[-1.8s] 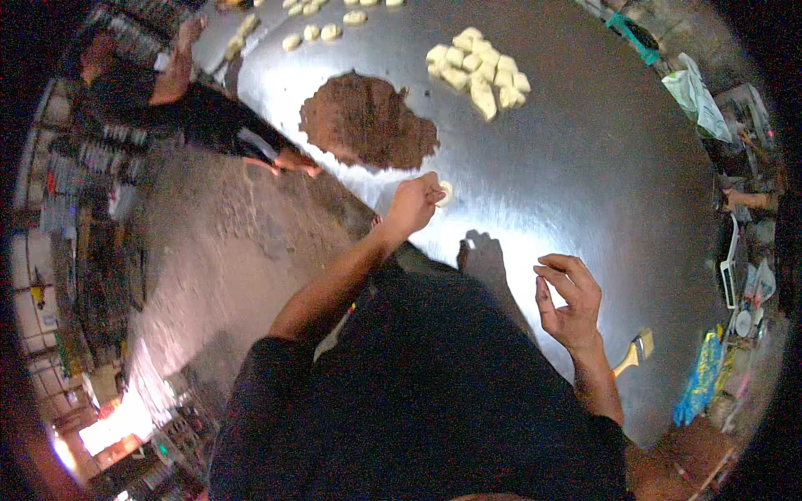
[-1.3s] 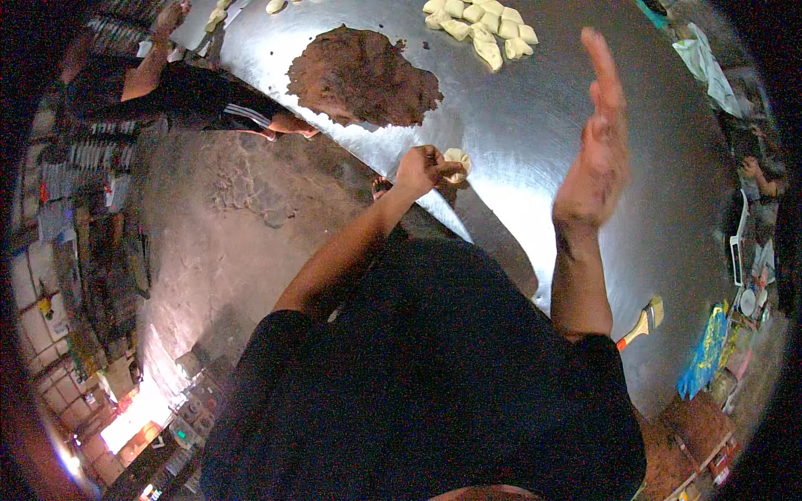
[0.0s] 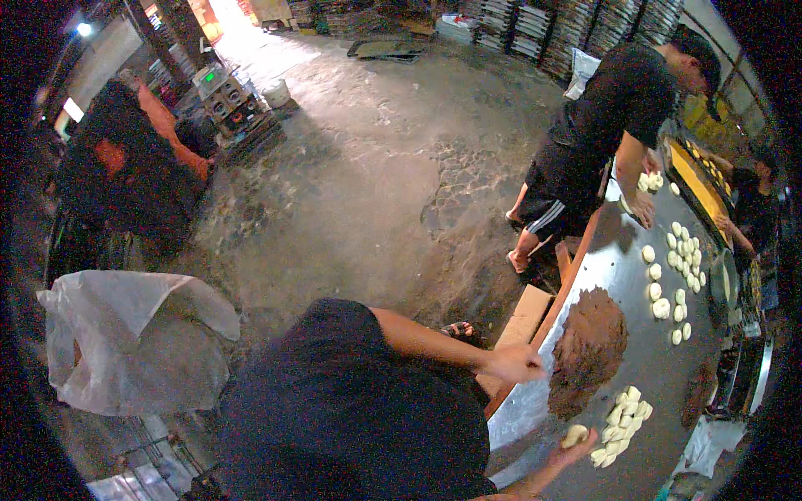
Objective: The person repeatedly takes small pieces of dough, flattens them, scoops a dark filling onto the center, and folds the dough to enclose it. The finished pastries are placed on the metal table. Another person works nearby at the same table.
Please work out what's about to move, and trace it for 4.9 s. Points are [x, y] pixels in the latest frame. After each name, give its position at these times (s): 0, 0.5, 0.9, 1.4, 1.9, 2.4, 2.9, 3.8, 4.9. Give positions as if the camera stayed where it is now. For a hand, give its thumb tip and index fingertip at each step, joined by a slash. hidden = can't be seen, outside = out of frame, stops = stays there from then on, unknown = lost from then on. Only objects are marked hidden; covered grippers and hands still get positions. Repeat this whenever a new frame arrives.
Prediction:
pale dough piece: [574, 436] outside [526, 426] [613, 365] [577, 415] [558, 487] outside outside [489, 435]
left hand: [543, 378]/[534, 377] [605, 488]/[587, 485] [574, 392]/[546, 416] [511, 322]/[503, 339] [608, 402]/[593, 419] [571, 486]/[569, 488] outside outside [493, 441]/[500, 420]
right hand: [591, 431]/[590, 425] [605, 491]/[606, 500] [557, 439]/[555, 427] [609, 363]/[614, 369] [597, 428]/[595, 413] outside outside outside outside

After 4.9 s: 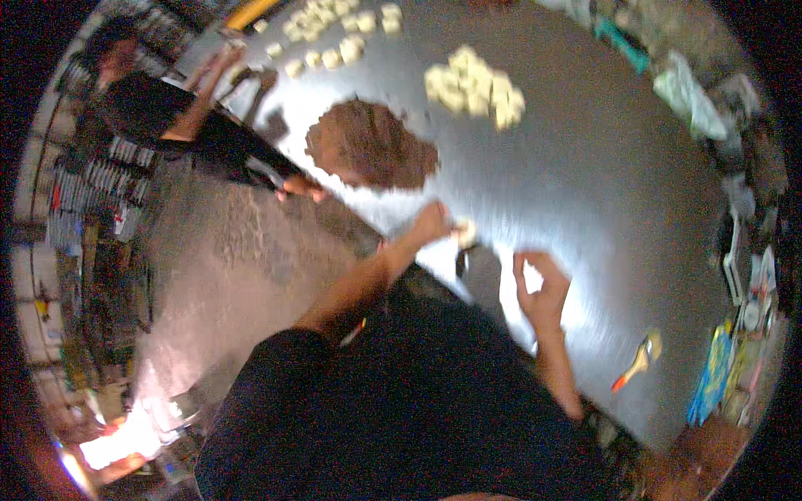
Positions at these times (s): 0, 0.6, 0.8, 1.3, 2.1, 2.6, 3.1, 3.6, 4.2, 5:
pale dough piece: [454, 99] [454, 99] [454, 99] [448, 96] [455, 187] [446, 244] [397, 111] [400, 182] [422, 169] [461, 140]
left hand: [466, 231]/[445, 223] [364, 218]/[382, 235] [322, 249]/[337, 261] [337, 236]/[348, 250] [432, 204]/[434, 194] [401, 163]/[428, 213] [331, 228]/[357, 236] [343, 179]/[372, 183] [414, 168]/[419, 154] [453, 152]/[466, 146]
right hand: [520, 259]/[522, 254] [444, 197]/[446, 179] [462, 235]/[465, 222] [446, 106]/[451, 89] [486, 158]/[477, 155] [456, 198]/[447, 220] [393, 130]/[398, 115] [410, 141]/[397, 153] [453, 212]/[445, 191] [477, 202]/[489, 187]

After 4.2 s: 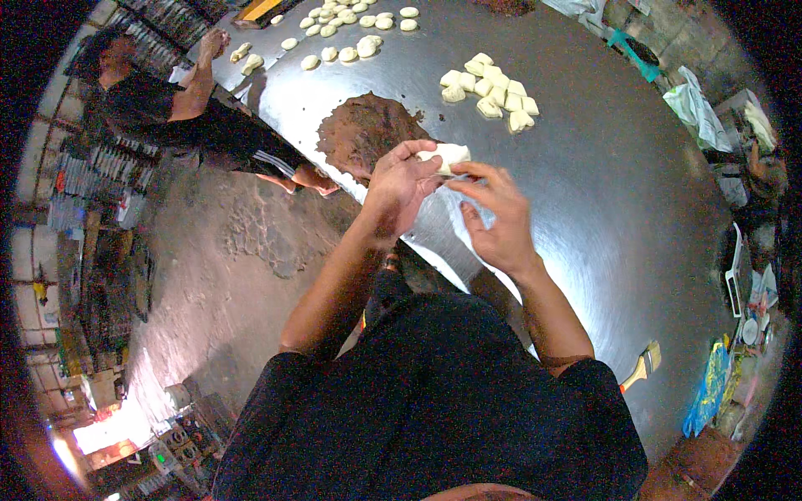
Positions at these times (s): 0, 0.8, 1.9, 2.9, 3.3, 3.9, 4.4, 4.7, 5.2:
pale dough piece: [445, 158] [481, 135] [487, 175] [471, 254] [396, 141] hidden hidden hidden hidden
pale dough piece: [489, 108] [489, 108] [489, 108] [489, 108] [489, 108] [497, 164] [468, 199] [532, 194] [423, 178]
left hand: [438, 156]/[442, 146] [472, 144]/[482, 140] [469, 181]/[470, 177] [348, 236]/[367, 257] [318, 262]/[338, 276] [328, 260]/[337, 270] [465, 205]/[466, 195] [517, 154]/[514, 184] [339, 211]/[378, 224]
right hand: [469, 194]/[464, 175] [491, 183]/[501, 170] [510, 232]/[507, 221] [461, 220]/[465, 204] [430, 149]/[435, 141] [489, 157]/[502, 160] [498, 164]/[491, 181] [572, 146]/[540, 178] [427, 172]/[421, 167]

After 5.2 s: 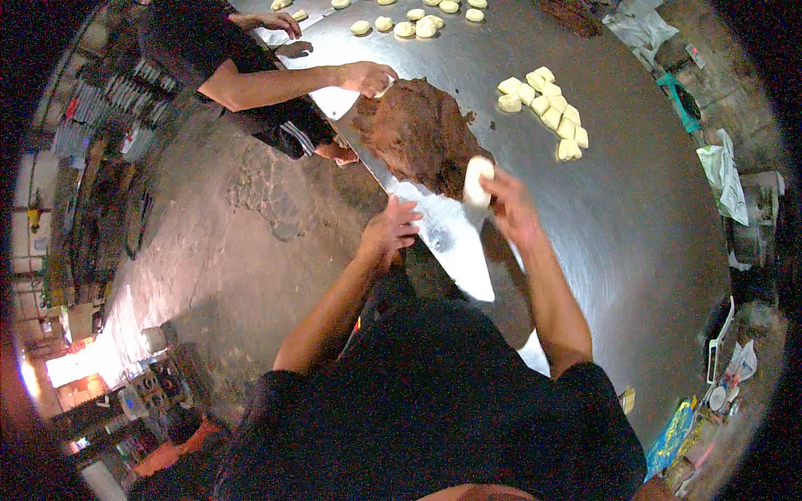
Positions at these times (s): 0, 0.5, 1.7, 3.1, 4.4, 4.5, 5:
pale dough piece: [477, 183] [452, 117] [552, 198] [499, 266] hidden hidden hidden
pale dough piece: [568, 150] [568, 150] [568, 150] [568, 150] [563, 146] [563, 146] [544, 216]
left hand: [388, 194]/[420, 214] [364, 196]/[391, 211] [548, 190]/[547, 173] [494, 263]/[489, 262] [359, 213]/[366, 228] [366, 208]/[372, 221] [544, 215]/[543, 203]
right hand: [484, 178]/[477, 170] [449, 127]/[454, 119] [552, 243]/[568, 234] [549, 284]/[549, 275] [547, 139]/[556, 124] [561, 149]/[569, 140] [571, 205]/[553, 211]

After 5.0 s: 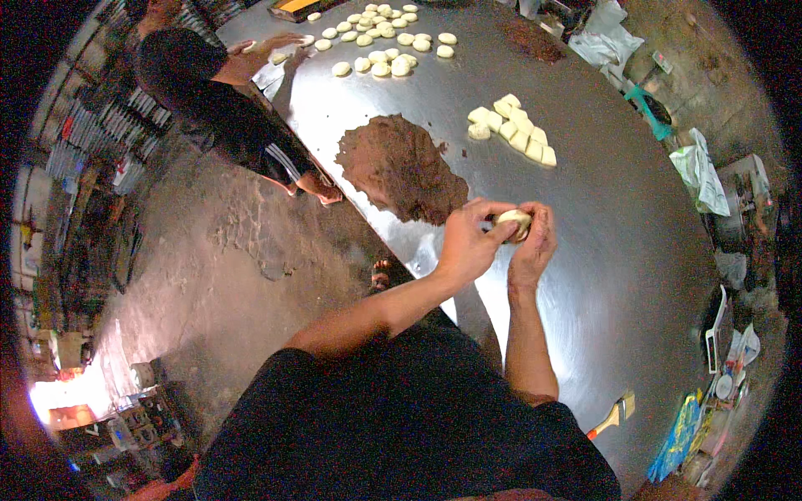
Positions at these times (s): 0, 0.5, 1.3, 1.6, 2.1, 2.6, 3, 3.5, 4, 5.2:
pale dough piece: [513, 224] [527, 256] [422, 142] [433, 184] [462, 199] [514, 187] [540, 182] [562, 197] [544, 195] [479, 290]
left hand: [513, 224]/[511, 214] [513, 181]/[516, 239] [315, 256]/[342, 265] [356, 195]/[379, 205] [459, 184]/[468, 183] [523, 181]/[521, 171] [553, 191]/[554, 179] [550, 194]/[555, 194] [537, 214]/[542, 217] [335, 264]/[354, 286]
right hand: [537, 212]/[521, 221] [552, 235]/[533, 243] [424, 146]/[412, 139] [433, 170]/[421, 165] [478, 212]/[484, 186] [529, 229]/[542, 222] [560, 227]/[575, 224] [557, 226]/[573, 221] [545, 245]/[546, 237] [485, 297]/[488, 281]

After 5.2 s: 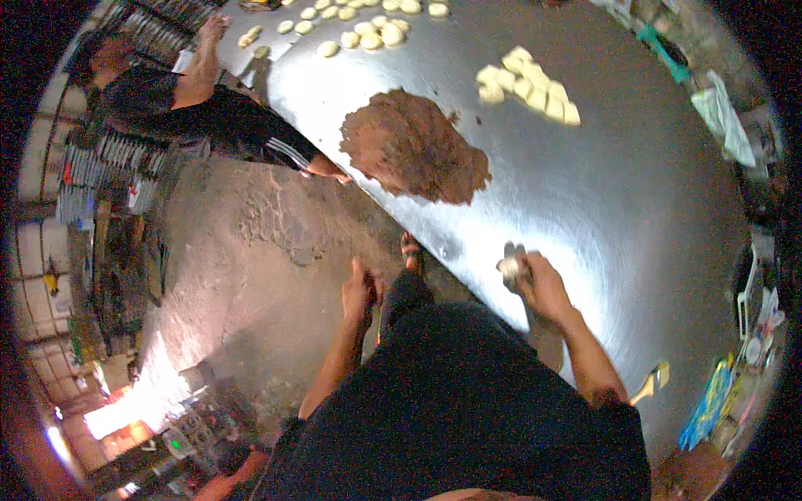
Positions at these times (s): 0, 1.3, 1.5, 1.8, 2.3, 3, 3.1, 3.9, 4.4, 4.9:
pale dough piece: [491, 94] [528, 191] [596, 202] [512, 254] [422, 127] [479, 208] [478, 202] [510, 171] [558, 183] [580, 180]
left hand: [358, 259]/[381, 277] [531, 207]/[533, 196] [596, 206]/[582, 219] [489, 189]/[497, 234] [351, 241]/[377, 245] [456, 183]/[482, 189] [469, 192]/[485, 188] [518, 188]/[517, 164] [558, 208]/[567, 203] [572, 207]/[579, 216]
right hand: [516, 277]/[519, 259] [560, 166]/[550, 179] [629, 188]/[600, 198] [541, 229]/[519, 238] [420, 149]/[410, 135] [481, 201]/[477, 193] [495, 207]/[497, 194] [533, 246]/[544, 237] [567, 234]/[588, 231] [569, 238]/[589, 234]

